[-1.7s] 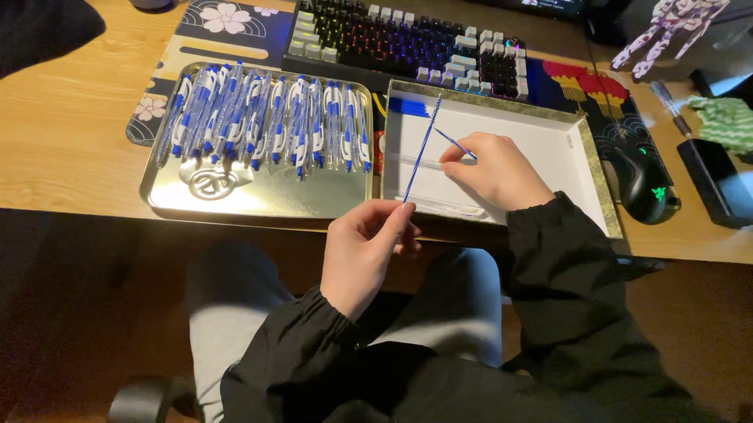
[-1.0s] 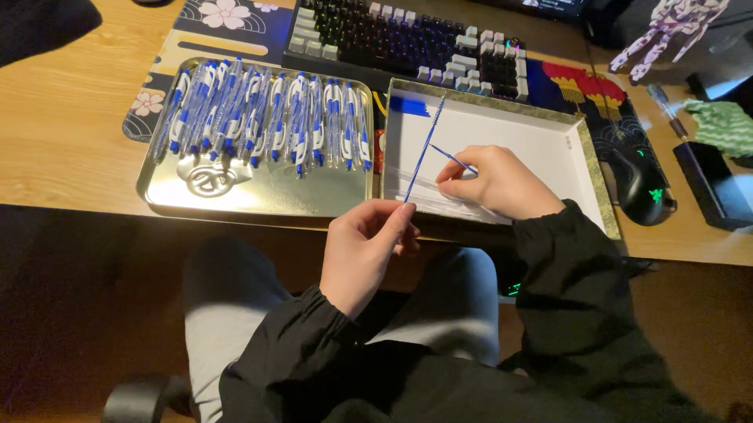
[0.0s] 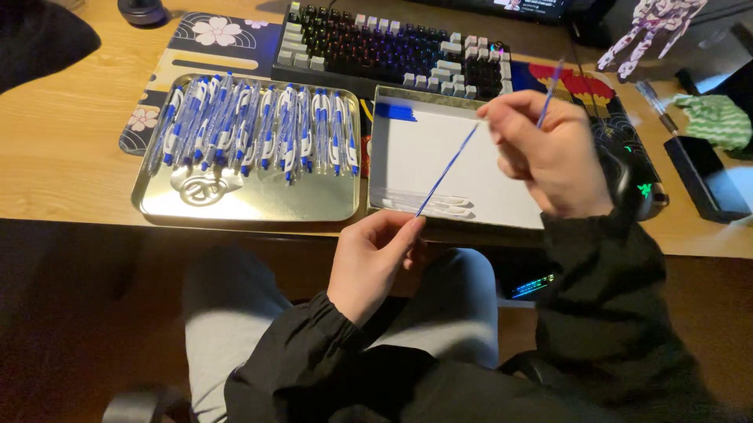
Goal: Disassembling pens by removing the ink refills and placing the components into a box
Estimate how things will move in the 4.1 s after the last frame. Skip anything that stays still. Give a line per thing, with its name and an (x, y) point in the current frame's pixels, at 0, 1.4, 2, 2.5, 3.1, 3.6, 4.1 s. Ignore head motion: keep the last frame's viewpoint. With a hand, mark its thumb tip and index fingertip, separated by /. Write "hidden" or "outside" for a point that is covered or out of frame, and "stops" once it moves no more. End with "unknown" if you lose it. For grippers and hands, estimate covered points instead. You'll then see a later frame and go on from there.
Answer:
blue ink refill: (549, 94) (562, 118) (541, 138) (585, 168) (557, 179) (556, 200) (563, 164)
blue ink refill: (448, 168) (419, 166) (438, 162) (527, 175) (531, 197) (540, 227) hidden
left hand: (423, 224)/(425, 223) (398, 220)/(403, 232) (418, 219)/(424, 232) (451, 231)/(462, 234) (432, 236)/(445, 238) (426, 230)/(438, 231) (429, 229)/(441, 232)
right hand: (490, 107)/(484, 107) (559, 142)/(562, 148) (512, 149)/(504, 167) (512, 189)/(513, 188) (544, 209)/(547, 212) (551, 228)/(555, 234) (550, 172)/(541, 201)

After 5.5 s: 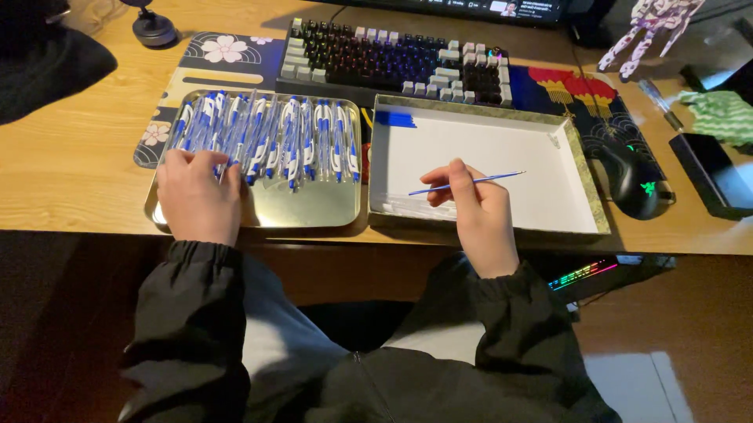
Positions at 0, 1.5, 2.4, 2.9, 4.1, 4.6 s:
blue ink refill: (467, 183) (462, 179) (508, 190) (483, 187) (497, 185) (506, 176)
clear pen with white clip: (239, 139) (333, 227) (421, 183) (418, 198) (414, 222) (439, 217)
left hand: (236, 171)/(222, 165) (282, 166)/(307, 175) (426, 176)/(430, 169) (416, 175)/(414, 162) (427, 214)/(420, 199) (452, 231)/(441, 215)
right hand: (456, 162)/(424, 181) (440, 169)/(425, 155) (488, 177)/(461, 177) (458, 178)/(433, 175) (484, 175)/(451, 202) (455, 189)/(446, 188)

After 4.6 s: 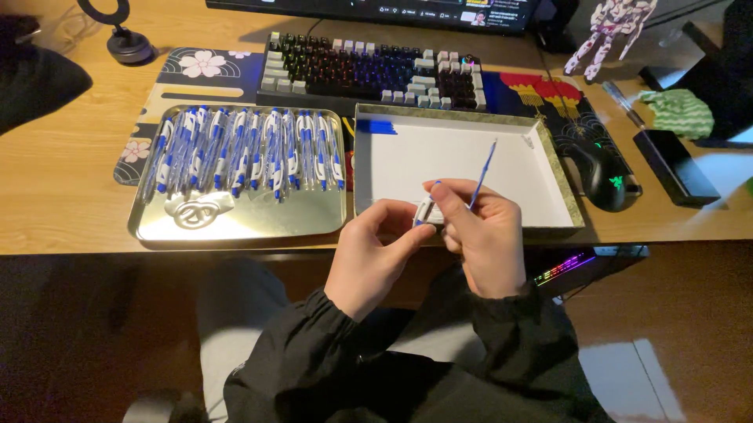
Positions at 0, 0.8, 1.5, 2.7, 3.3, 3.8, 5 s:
blue ink refill: (482, 174) (421, 163) (456, 147) (491, 148) (520, 165) (538, 139) (464, 167)
clear pen with white clip: (421, 216) (427, 223) (427, 223) (408, 252) (431, 191) (470, 136) (443, 175)
blue pen plunger: (432, 190) (417, 206) (455, 177) (392, 155) stops
blue ink refill: hidden hidden hidden hidden hidden (439, 195) (408, 163)
left hand: (435, 229)/(424, 214) (427, 234)/(430, 226) (429, 235)/(430, 228) (417, 224)/(413, 219) (386, 200)/(389, 193) (430, 234)/(436, 229) (396, 216)/(407, 214)
right hand: (435, 189)/(427, 188) (403, 187)/(402, 192) (444, 168)/(445, 160) (455, 152)/(440, 155) (454, 194)/(451, 181) (464, 146)/(460, 140) (439, 189)/(443, 174)

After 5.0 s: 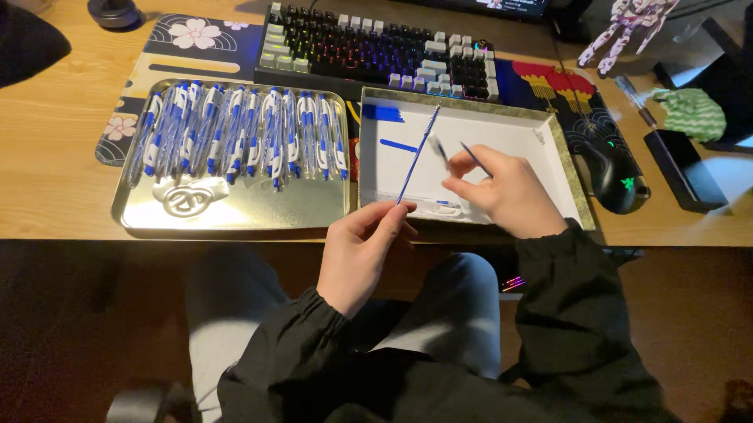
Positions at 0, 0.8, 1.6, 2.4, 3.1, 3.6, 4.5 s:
blue ink refill: (475, 160) (528, 132) (613, 117) (594, 120) (549, 175) (562, 175) (508, 165)
clear pen with white clip: (453, 168) (421, 199) stops
blue ink refill: (419, 154) (435, 162) (466, 175) (454, 175) (511, 184) (547, 197) hidden
left hand: (405, 210)/(415, 208) (414, 215)/(421, 210) (430, 223)/(434, 229) (424, 224)/(432, 231) (451, 232)/(460, 225) (445, 230)/(459, 234) (431, 226)/(446, 225)
right hand: (448, 182)/(453, 167) (471, 137)/(455, 127) (541, 124)/(533, 121) (565, 125)/(567, 121) (489, 180)/(478, 168) (538, 201)/(539, 203) (495, 162)/(471, 175)

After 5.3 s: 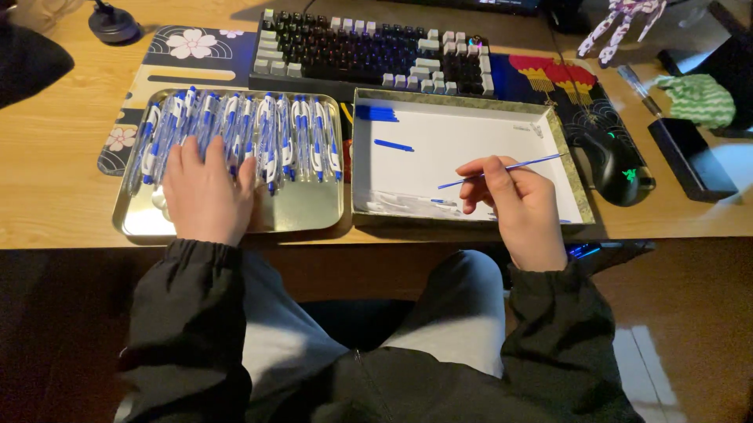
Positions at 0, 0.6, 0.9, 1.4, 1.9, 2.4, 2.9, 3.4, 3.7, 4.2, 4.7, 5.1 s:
blue ink refill: (502, 170) (491, 173) (486, 169) (438, 193) (435, 203) (459, 199) (433, 213) (463, 187) (485, 164) (505, 168) (554, 140) (467, 132)
clear pen with white clip: hidden (206, 121) (211, 138) (376, 206) (385, 197) (388, 208) (385, 205) (400, 215) (394, 219) (423, 210) (421, 214) (401, 247)
blue pen plunger: hidden hidden hidden hidden hidden hidden hidden hidden hidden (444, 191) (482, 163) (453, 154)
left hand: (252, 164)/(219, 142) (196, 127)/(194, 124) (181, 80)/(173, 85) (376, 160)/(370, 154) (372, 154)/(364, 155) (361, 160)/(356, 169) (362, 166)/(351, 168) (403, 188)/(402, 182) (398, 192)/(398, 191) (432, 220)/(422, 208) (428, 221)/(427, 217) (414, 217)/(419, 213)
right hand: (489, 159)/(461, 172) (479, 164)/(450, 181) (473, 155)/(447, 168) (417, 181)/(396, 173) (406, 187)/(387, 188) (439, 182)/(413, 182) (397, 191)/(379, 188) (444, 181)/(412, 191) (465, 171)/(434, 165) (456, 174)/(445, 173) (505, 138)/(492, 140) (435, 142)/(436, 135)

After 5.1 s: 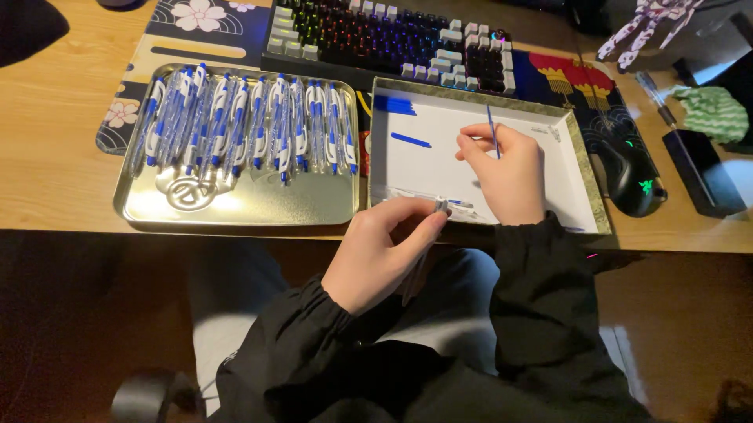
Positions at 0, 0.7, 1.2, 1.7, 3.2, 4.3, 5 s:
blue ink refill: (493, 132) (489, 199) (568, 184) (546, 151) (538, 150) (589, 119) (600, 185)
clear pen with white clip: (424, 249) (441, 232) (452, 194) (495, 149) (501, 164) (458, 192) (458, 192)
blue pen plunger: (480, 154) (434, 138) stops
blue ink refill: hidden hidden hidden (467, 187) (447, 159) (459, 178) (488, 189)
left hand: (441, 219)/(443, 214) (432, 212)/(433, 197) (411, 195)/(409, 185) (447, 224)/(453, 220) (431, 211)/(441, 213) (436, 223)/(442, 224) (460, 236)/(469, 244)
right hand: (458, 140)/(460, 133) (456, 208)/(444, 192) (504, 201)/(501, 186) (485, 155)/(477, 149) (498, 171)/(506, 158) (538, 123)/(522, 124) (577, 190)/(577, 201)

